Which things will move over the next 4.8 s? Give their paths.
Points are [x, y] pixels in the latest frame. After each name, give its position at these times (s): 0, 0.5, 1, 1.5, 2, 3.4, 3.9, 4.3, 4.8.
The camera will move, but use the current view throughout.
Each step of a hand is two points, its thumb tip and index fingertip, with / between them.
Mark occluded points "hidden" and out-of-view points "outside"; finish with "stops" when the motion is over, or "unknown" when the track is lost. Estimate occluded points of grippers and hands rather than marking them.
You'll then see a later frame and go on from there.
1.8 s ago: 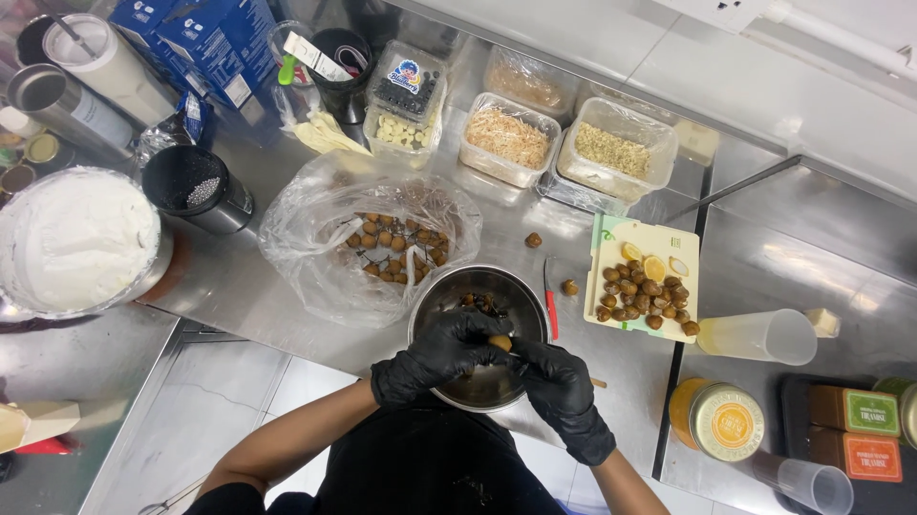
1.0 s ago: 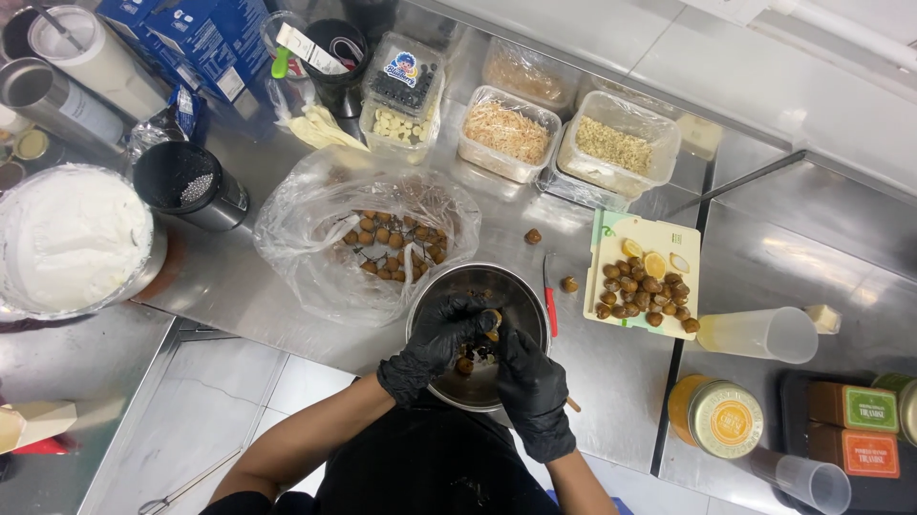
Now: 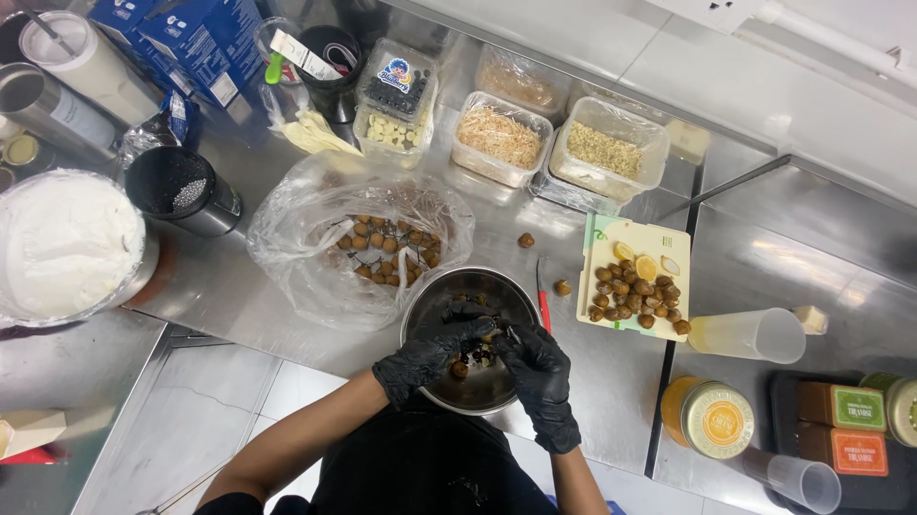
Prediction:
thin metal pitting tool with wooden handle: [517, 342] [550, 330] [584, 325] [581, 326] [506, 333] [511, 362] [517, 358] [519, 366] [550, 372]
brown longan fruit: [496, 333] [527, 318] [576, 303] stops
brown longan fruit: hidden hidden hidden hidden [474, 297] [472, 298] [494, 326] [492, 337] [492, 335]
left hand: [486, 328]/[490, 318] [482, 333]/[489, 313] [386, 236]/[378, 228] [397, 239]/[391, 215] [473, 315]/[486, 284] [472, 311]/[479, 279] [490, 348]/[502, 309] [482, 345]/[502, 321] [493, 356]/[502, 331]
right hand: [502, 350]/[508, 324] [526, 330]/[533, 313] [575, 316]/[589, 307] [575, 324]/[585, 308] [504, 334]/[497, 308] [502, 371]/[511, 332] [515, 359]/[502, 354] [507, 372]/[497, 355] [508, 372]/[505, 346]

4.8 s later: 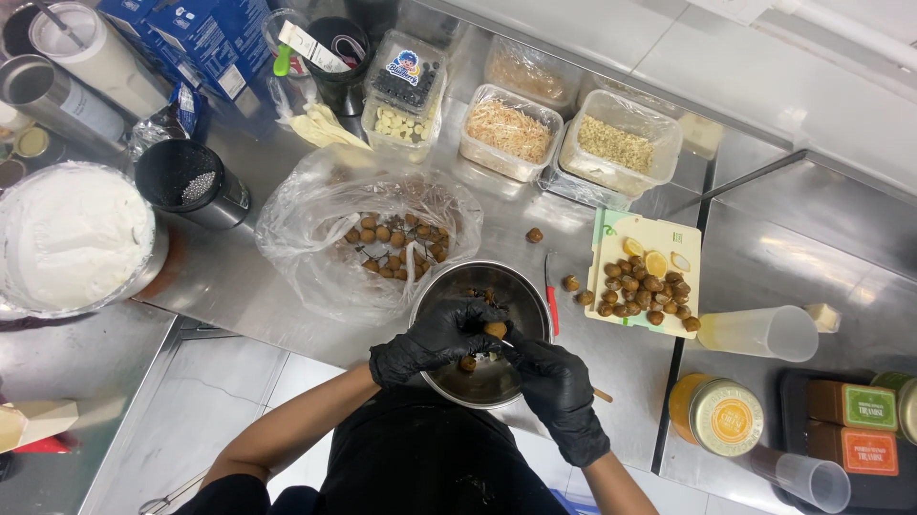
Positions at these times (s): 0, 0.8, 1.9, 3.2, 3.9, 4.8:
thin metal pitting tool with wooden handle: [553, 368] [537, 368] [573, 320] [520, 320] [513, 346] [519, 368]
brown longan fruit: [494, 330] [487, 309] [557, 313] [590, 322] stops
longan fruit: hidden hidden hidden [454, 247] [488, 316] [491, 308]
left hand: [496, 351]/[505, 326] [486, 318]/[486, 299] [478, 325]/[485, 314] [440, 251]/[459, 239] [490, 338]/[500, 296] [488, 316]/[497, 291]
right hand: [511, 367]/[508, 341] [506, 359]/[499, 310] [551, 322]/[564, 307] [519, 331]/[516, 313] [508, 353]/[501, 328] [520, 371]/[529, 335]

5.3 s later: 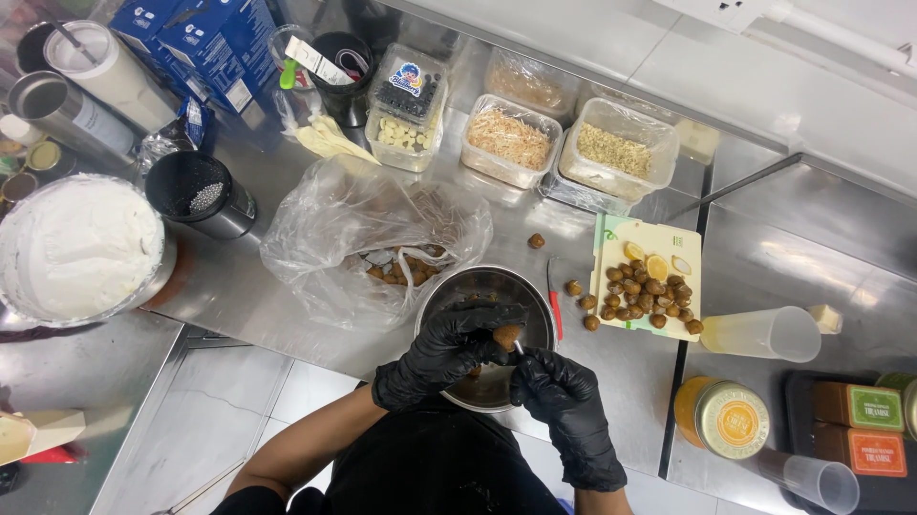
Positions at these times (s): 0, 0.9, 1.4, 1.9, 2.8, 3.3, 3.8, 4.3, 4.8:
thin metal pitting tool with wooden handle: [526, 359] [538, 358] [538, 362] [556, 382] [564, 368] [587, 370] [579, 374] [579, 383] [567, 384]
left hand: [502, 359]/[514, 312] [503, 356]/[519, 329] [506, 364]/[519, 338] [507, 363]/[517, 331] [510, 349]/[515, 342] [529, 357]/[530, 322] [521, 342]/[520, 332] [515, 347]/[527, 330] [509, 346]/[523, 327]
right hand: [529, 367]/[516, 359] [528, 370]/[523, 347] [522, 368]/[520, 358] [508, 370]/[513, 348] [530, 354]/[532, 334] [544, 372]/[534, 341] [532, 375]/[533, 343] [536, 374]/[527, 338] [531, 372]/[524, 344]

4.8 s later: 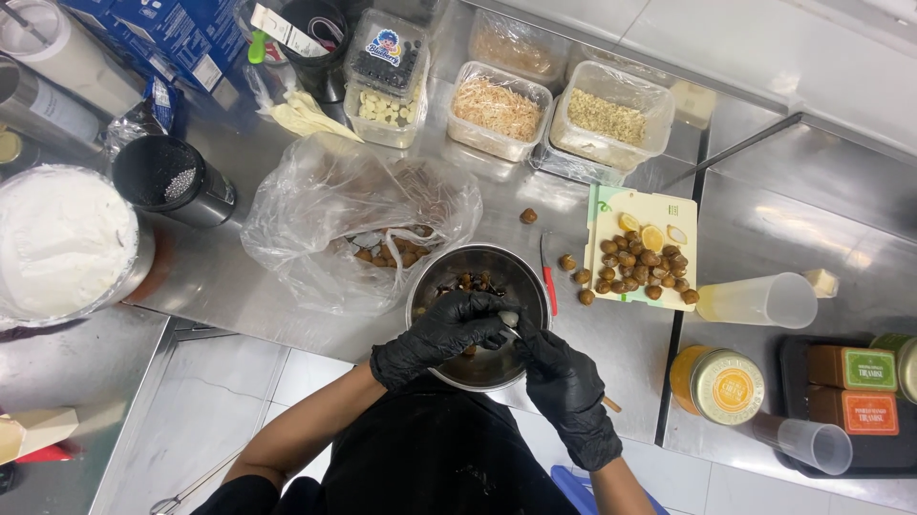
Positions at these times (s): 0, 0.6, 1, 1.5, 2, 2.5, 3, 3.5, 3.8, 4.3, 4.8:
thin metal pitting tool with wooden handle: [563, 369] [529, 354] [539, 342] [537, 335] [538, 334] [534, 359] [535, 355] [632, 292] [633, 285] [584, 281] [487, 318]
longan fruit: [507, 318] [504, 325] [506, 326] [488, 310] [506, 319] [513, 323] [508, 326] [560, 309] [588, 300] [631, 285] [631, 285]
left hand: [503, 333]/[517, 312] [495, 332]/[509, 314] [501, 344]/[514, 324] [489, 309]/[503, 303] [498, 329]/[509, 298] [505, 338]/[511, 299] [504, 343]/[509, 311] [486, 331]/[487, 290] [455, 303]/[454, 269] [381, 234]/[378, 230] [445, 293]/[455, 269]
right hand: [526, 358]/[519, 331] [518, 363]/[515, 334] [518, 351]/[517, 334] [518, 344]/[518, 321] [516, 333]/[520, 319] [516, 337]/[521, 312] [515, 340]/[519, 317] [614, 283]/[619, 277] [615, 280]/[628, 275] [574, 276]/[578, 263] [480, 328]/[475, 300]

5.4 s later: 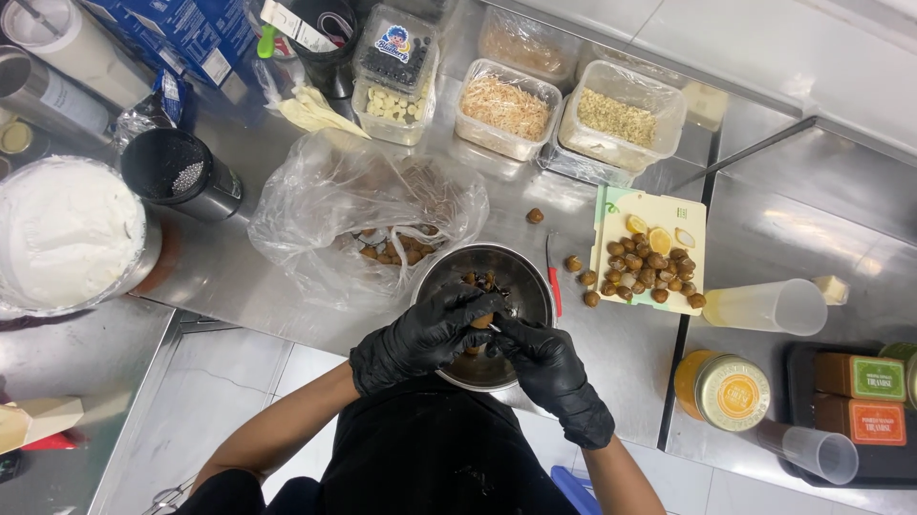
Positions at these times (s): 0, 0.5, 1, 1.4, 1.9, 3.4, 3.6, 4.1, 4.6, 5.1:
thin metal pitting tool with wooden handle: [509, 336] [512, 361] [521, 341] [516, 342] [514, 348] [537, 347] [531, 348] [519, 320] [518, 337] [613, 323]
brown longan fruit: [481, 319] [485, 320] [490, 315] [493, 327] [494, 338] [490, 302] [494, 300] [494, 301] [499, 335] [605, 311]
left hand: [475, 338]/[496, 303] [488, 335]/[494, 299] [483, 321]/[497, 288] [489, 339]/[500, 306] [491, 337]/[499, 326] [484, 304]/[482, 291] [491, 299]/[493, 285] [485, 296]/[492, 288] [485, 332]/[496, 324] [455, 322]/[462, 299]
right hand: [502, 346]/[494, 318] [503, 342]/[497, 321] [521, 354]/[515, 336] [513, 348]/[502, 343] [503, 357]/[494, 350] [502, 331]/[496, 309] [503, 333]/[498, 308] [514, 328]/[520, 303] [500, 350]/[506, 325] [599, 313]/[616, 312]

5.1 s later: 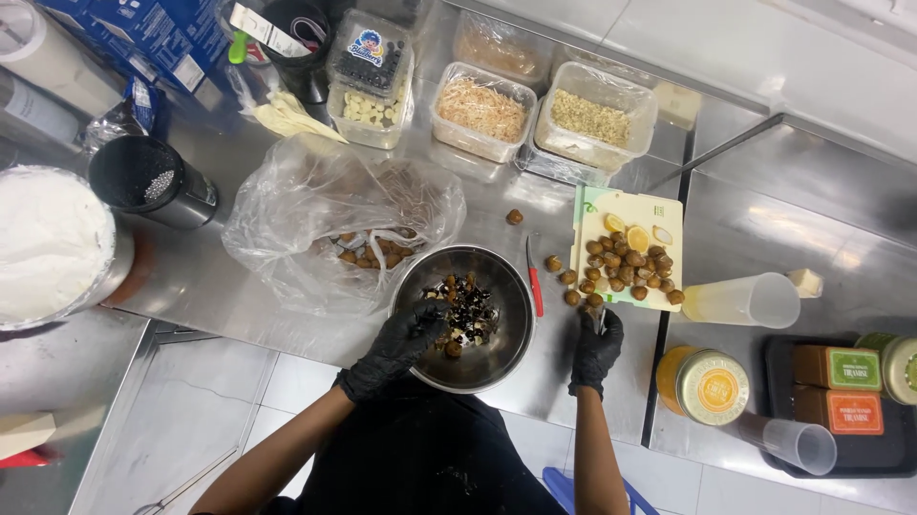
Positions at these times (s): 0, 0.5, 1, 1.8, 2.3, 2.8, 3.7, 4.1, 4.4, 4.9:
thin metal pitting tool with wooden handle: [600, 323] [522, 322] [495, 337] [492, 338] [509, 372] [508, 347] [503, 355] [515, 363] [559, 366] [532, 370]
brown longan fruit: hidden hidden [384, 246] [470, 327] [463, 303] [480, 321] [484, 337] [486, 347] [489, 345] [482, 314]
left hand: [443, 328]/[449, 305] [356, 248]/[354, 235] [396, 257]/[393, 234] [463, 337]/[474, 306] [467, 323]/[468, 291] [477, 339]/[488, 294] [476, 352]/[493, 318] [486, 356]/[494, 347] [489, 365]/[499, 339] [480, 322]/[485, 311]
right hand: [587, 314]/[603, 312] [520, 333]/[522, 314] [492, 345]/[489, 331] [481, 349]/[474, 321] [510, 341]/[500, 329] [514, 366]/[503, 342] [499, 358]/[486, 360] [510, 376]/[495, 357] [519, 370]/[509, 349] [497, 361]/[494, 332]

